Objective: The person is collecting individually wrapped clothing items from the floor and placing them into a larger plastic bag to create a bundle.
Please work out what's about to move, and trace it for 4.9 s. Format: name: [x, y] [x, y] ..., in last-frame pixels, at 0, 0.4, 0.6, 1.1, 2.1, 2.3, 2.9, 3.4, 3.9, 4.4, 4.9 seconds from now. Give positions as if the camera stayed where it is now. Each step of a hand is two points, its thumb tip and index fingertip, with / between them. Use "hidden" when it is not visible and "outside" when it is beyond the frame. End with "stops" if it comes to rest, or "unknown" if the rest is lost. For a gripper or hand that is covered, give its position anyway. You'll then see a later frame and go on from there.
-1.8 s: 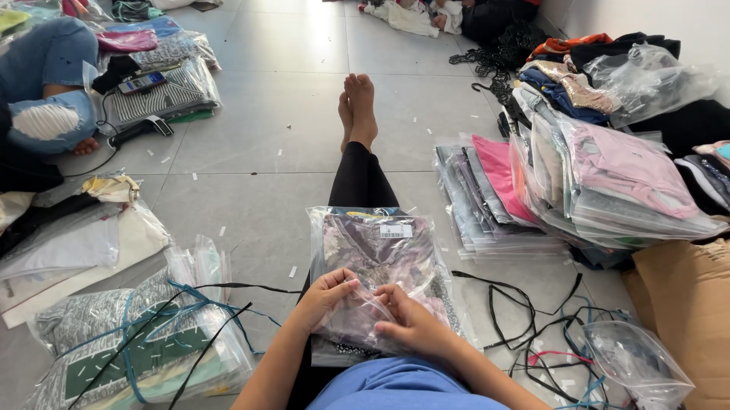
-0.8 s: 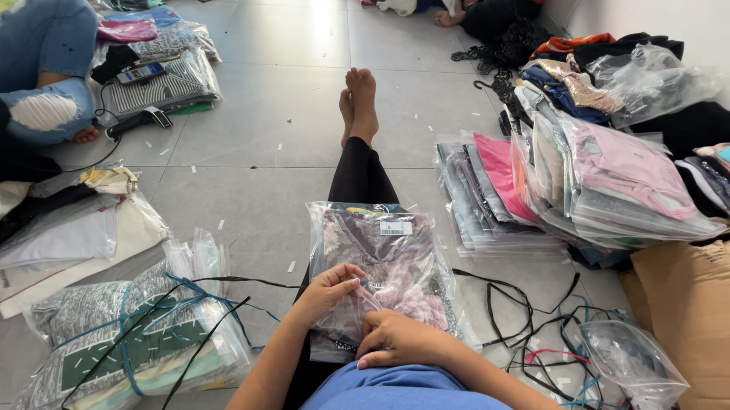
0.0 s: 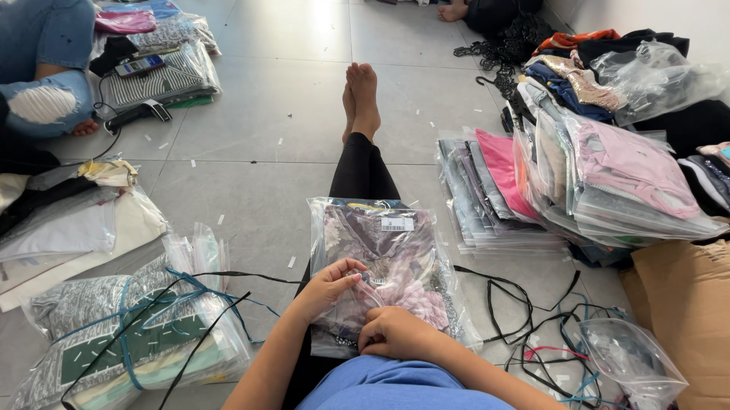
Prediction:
stack of bagged clothes with floral top: [382, 271] [380, 267] [379, 264] [379, 263] [385, 255] [382, 255] [395, 262] [394, 265] [383, 273] [387, 271] [390, 274]
left hand: [358, 277]/[365, 269] [357, 276]/[365, 268] [365, 276]/[370, 266] [358, 273]/[363, 265] [360, 254]/[363, 243] [349, 248]/[348, 240] [341, 331]/[345, 321] [318, 302]/[310, 300] [318, 312]/[311, 300] [331, 325]/[310, 301] [325, 331]/[312, 314]
right hand: [367, 353]/[364, 353] [366, 342]/[370, 340] [366, 357]/[370, 339] [367, 356]/[364, 345] [371, 352]/[372, 348] [388, 335]/[386, 330] [433, 344]/[437, 339] [522, 272]/[489, 280] [434, 328]/[427, 311] [452, 314]/[446, 293] [455, 313]/[448, 293]

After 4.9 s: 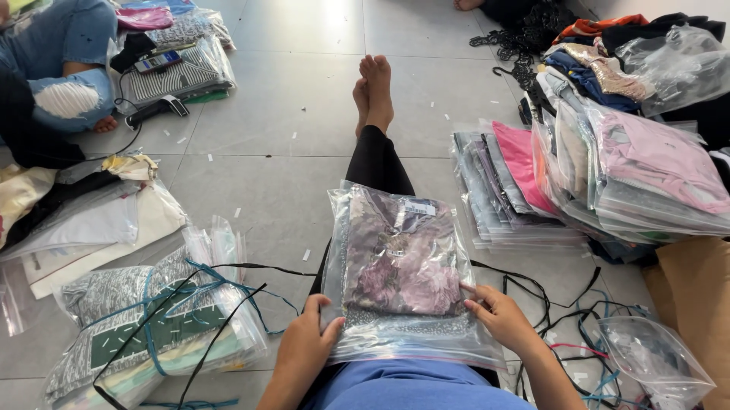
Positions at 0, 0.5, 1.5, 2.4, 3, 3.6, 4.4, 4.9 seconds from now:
left hand: [338, 322]/[325, 305] [337, 334]/[340, 339] [339, 300]/[314, 278] [345, 320]/[330, 328] [342, 305]/[322, 299] [340, 311]/[329, 304] [338, 311]/[327, 307] [321, 256]/[314, 276]
right hand: [468, 305]/[460, 285] [466, 307]/[459, 292] [458, 315]/[455, 319] [463, 301]/[460, 302] [460, 301]/[464, 275] [461, 300]/[460, 278] [456, 301]/[456, 280] [479, 262]/[466, 271]

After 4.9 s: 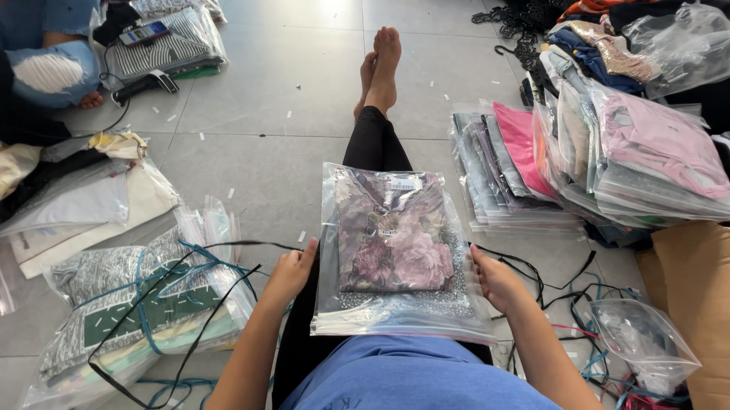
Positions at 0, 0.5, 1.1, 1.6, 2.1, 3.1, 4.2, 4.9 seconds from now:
stack of bagged clothes with floral top: [396, 247] [398, 247] [409, 251] [442, 175] [402, 90] [378, 165] [381, 169] [381, 177]
long black strap: [269, 243] [266, 222] [276, 211] [305, 120] [302, 88] [311, 144] [303, 152] [288, 184]
left hand: [317, 241]/[309, 261] [339, 242]/[331, 238] [358, 249]/[352, 249] [372, 152]/[364, 154] [358, 97]/[354, 99] [343, 166]/[331, 172] [342, 167]/[335, 178] [347, 180]/[333, 188]
right hand: [476, 249]/[463, 258] [464, 229]/[456, 234] [460, 237]/[461, 223] [496, 150]/[498, 132] [450, 84]/[447, 80] [413, 164]/[428, 164] [427, 168]/[431, 172] [423, 182]/[429, 186]

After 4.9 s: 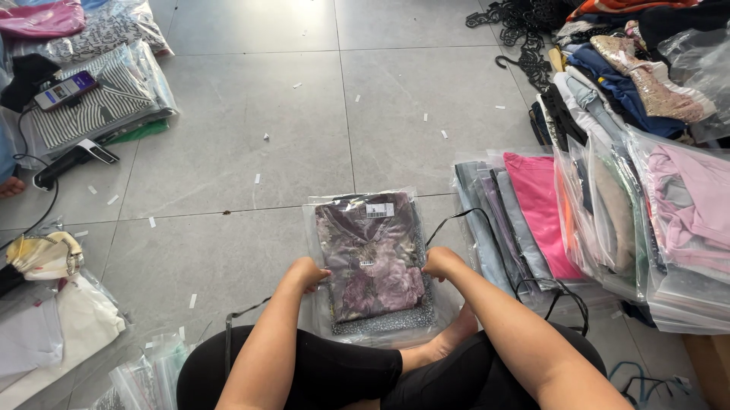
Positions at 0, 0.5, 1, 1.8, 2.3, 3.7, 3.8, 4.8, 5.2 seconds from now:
long black strap: [253, 306] [253, 306] [253, 306] [253, 306] [253, 306] [253, 306] [253, 306] [247, 313] [239, 324]
left hand: [328, 273]/[312, 281] [333, 272]/[312, 267] [332, 269]/[308, 263] [330, 264]/[307, 252] [331, 260]/[308, 251] [321, 270]/[318, 261] [322, 268]/[318, 259] [312, 274]/[305, 278] [307, 290]/[300, 288]

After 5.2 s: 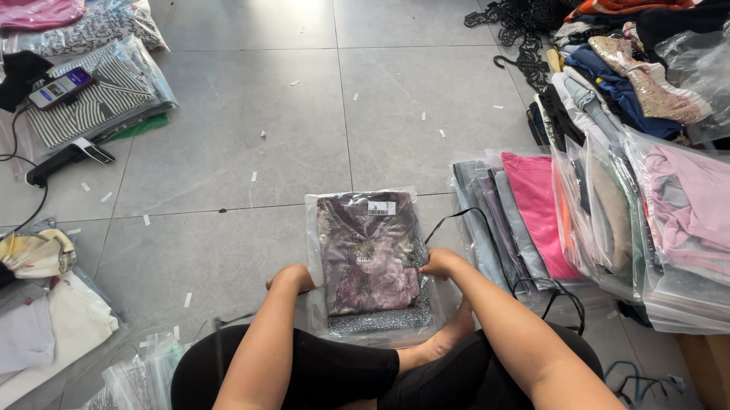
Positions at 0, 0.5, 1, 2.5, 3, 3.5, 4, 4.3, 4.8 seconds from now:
long black strap: [240, 318] [241, 296] [243, 289] [242, 281] [241, 281] [246, 287] [244, 277] [243, 284] [249, 290]
left hand: [307, 286]/[300, 283] [318, 279]/[310, 290] [316, 284]/[311, 285] [298, 266]/[301, 267] [303, 261]/[305, 259] [318, 265]/[304, 280] [309, 271]/[306, 280] [307, 276]/[297, 290] [313, 264]/[301, 269]
right hand: [423, 271]/[432, 268] [418, 282]/[422, 267] [423, 286]/[423, 272] [419, 258]/[429, 246] [428, 249]/[434, 237] [425, 254]/[428, 254] [425, 255]/[431, 256] [416, 258]/[424, 258] [590, 168]/[632, 160]

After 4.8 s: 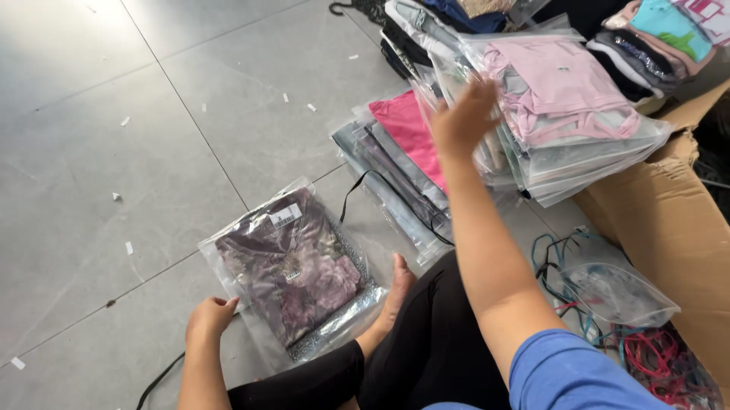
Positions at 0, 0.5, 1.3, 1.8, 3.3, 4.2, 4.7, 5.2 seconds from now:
long black strap: [171, 366] [150, 369] [150, 369] [150, 369] [150, 369] [140, 376] stops
bagged light pink top: [559, 91] [545, 92] [290, 243] [297, 264] [292, 283] [291, 286] [289, 288] [291, 292]
bagged white striped shirt: hidden hidden [510, 121] [510, 121] [510, 121] [510, 121] [537, 110] [499, 104]
left hand: [234, 300]/[225, 311] [227, 271]/[219, 259] [239, 264]/[207, 247] [247, 277]/[233, 254] [229, 301]/[231, 307] [230, 298]/[224, 300] [225, 281]/[195, 279] [256, 269]/[244, 260]
right hand: [447, 98]/[476, 78] [496, 110]/[496, 108] [351, 202]/[342, 197] [320, 236]/[324, 228] [344, 260]/[350, 256] [334, 209]/[349, 195] [495, 145]/[517, 120] [502, 111]/[495, 108]

